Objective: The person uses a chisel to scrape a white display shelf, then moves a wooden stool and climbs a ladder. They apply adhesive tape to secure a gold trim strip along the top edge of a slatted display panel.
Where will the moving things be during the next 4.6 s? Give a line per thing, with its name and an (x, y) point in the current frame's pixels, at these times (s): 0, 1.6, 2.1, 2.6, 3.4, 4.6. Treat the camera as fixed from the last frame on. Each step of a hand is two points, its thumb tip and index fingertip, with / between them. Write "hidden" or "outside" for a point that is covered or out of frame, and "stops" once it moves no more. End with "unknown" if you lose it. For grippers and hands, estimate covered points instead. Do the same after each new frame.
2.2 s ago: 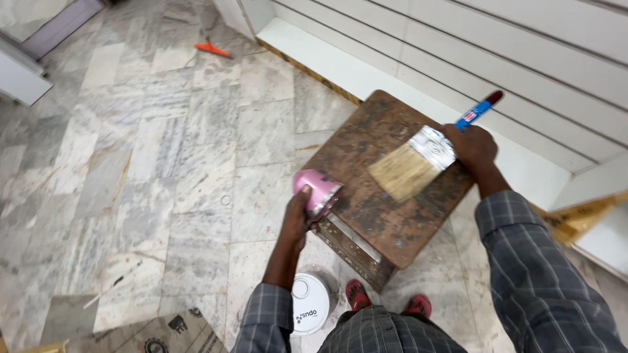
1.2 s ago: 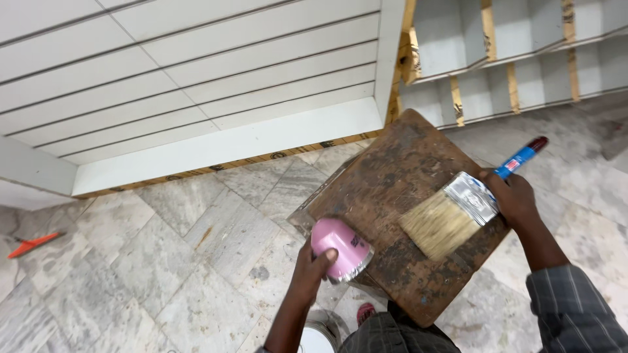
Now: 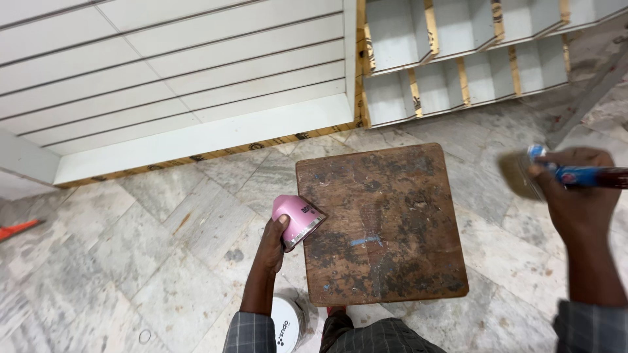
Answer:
brown wooden stool: (378, 226) (355, 264) (526, 309) stops
blue-handled paintbrush: (554, 172) (469, 245) (495, 266) outside outside (504, 302)
pink plastic cup-shaped container: (298, 220) (305, 180) (455, 226) (583, 314) outside hidden
left hand: (283, 215)/(296, 216) (303, 187)/(293, 164) (441, 253)/(474, 197) (563, 340)/(603, 292) (599, 286)/(583, 271) (316, 218)/(320, 211)
right hand: (533, 172)/(559, 164) (448, 233)/(454, 231) (460, 260)/(491, 216) (540, 347)/(588, 324) outside (490, 243)/(476, 244)

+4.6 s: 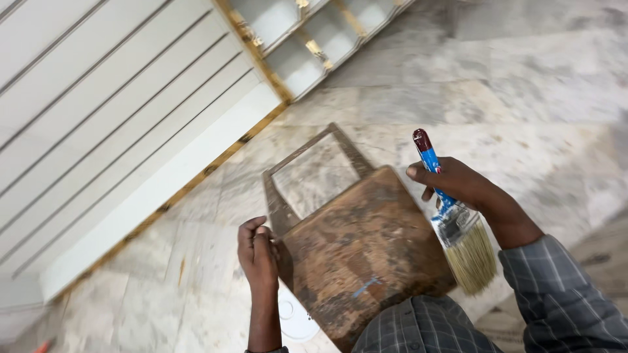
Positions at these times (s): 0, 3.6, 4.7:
brown wooden stool: (355, 250) outside outside
blue-handled paintbrush: (453, 216) hidden outside
left hand: (263, 227)/(267, 220) outside outside
right hand: (413, 174)/(416, 178) outside outside

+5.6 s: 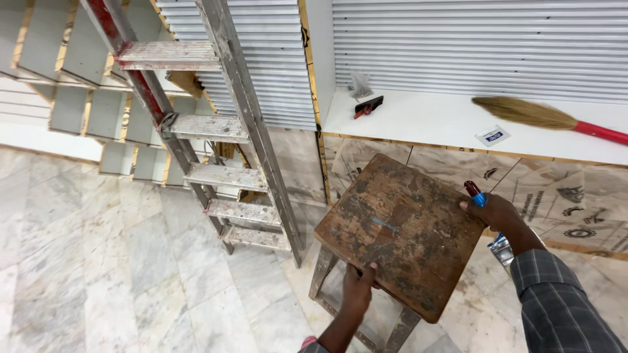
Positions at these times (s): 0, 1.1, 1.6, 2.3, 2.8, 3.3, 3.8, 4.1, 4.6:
brown wooden stool: (397, 240) (441, 228) (418, 226) (457, 232) stops
blue-handled paintbrush: (496, 235) (541, 322) (522, 329) outside outside outside outside outside outside
left hand: (373, 260)/(366, 257) (412, 228)/(389, 224) (394, 226)/(380, 228) outside outside outside outside outside outside
right hand: (461, 203)/(477, 211) (524, 263)/(528, 278) (511, 271)/(516, 277) outside outside outside outside outside outside

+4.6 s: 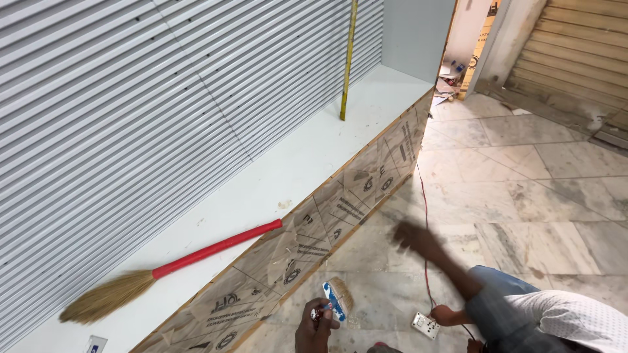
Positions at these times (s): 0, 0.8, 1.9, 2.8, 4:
blue-handled paintbrush: (333, 302) (323, 317) (265, 336) hidden hidden
left hand: (328, 312)/(326, 303) outside outside outside outside
right hand: (398, 227)/(391, 227) (327, 349)/(328, 348) (272, 350)/outside outside outside

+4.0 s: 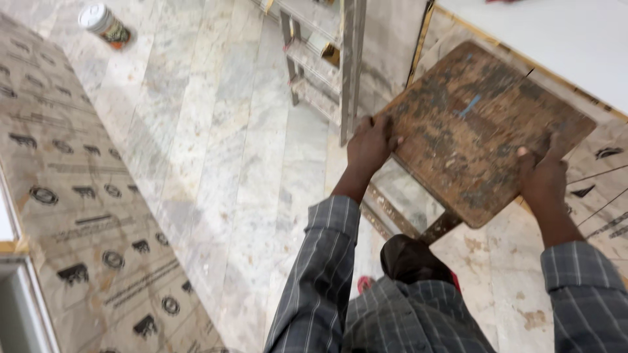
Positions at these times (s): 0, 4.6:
brown wooden stool: (476, 142) (458, 39)
right hand: (521, 152)/(561, 135) outside

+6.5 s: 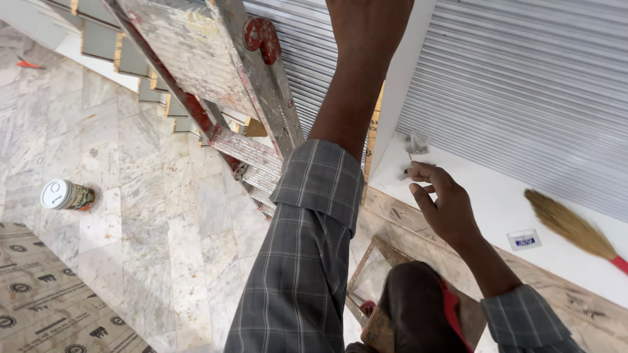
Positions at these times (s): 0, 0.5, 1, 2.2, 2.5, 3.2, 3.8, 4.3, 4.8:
right hand: (415, 187)/(416, 168) (411, 169)/(412, 148) (390, 92)/(401, 31) (388, 80)/(390, 42) outside outside unknown

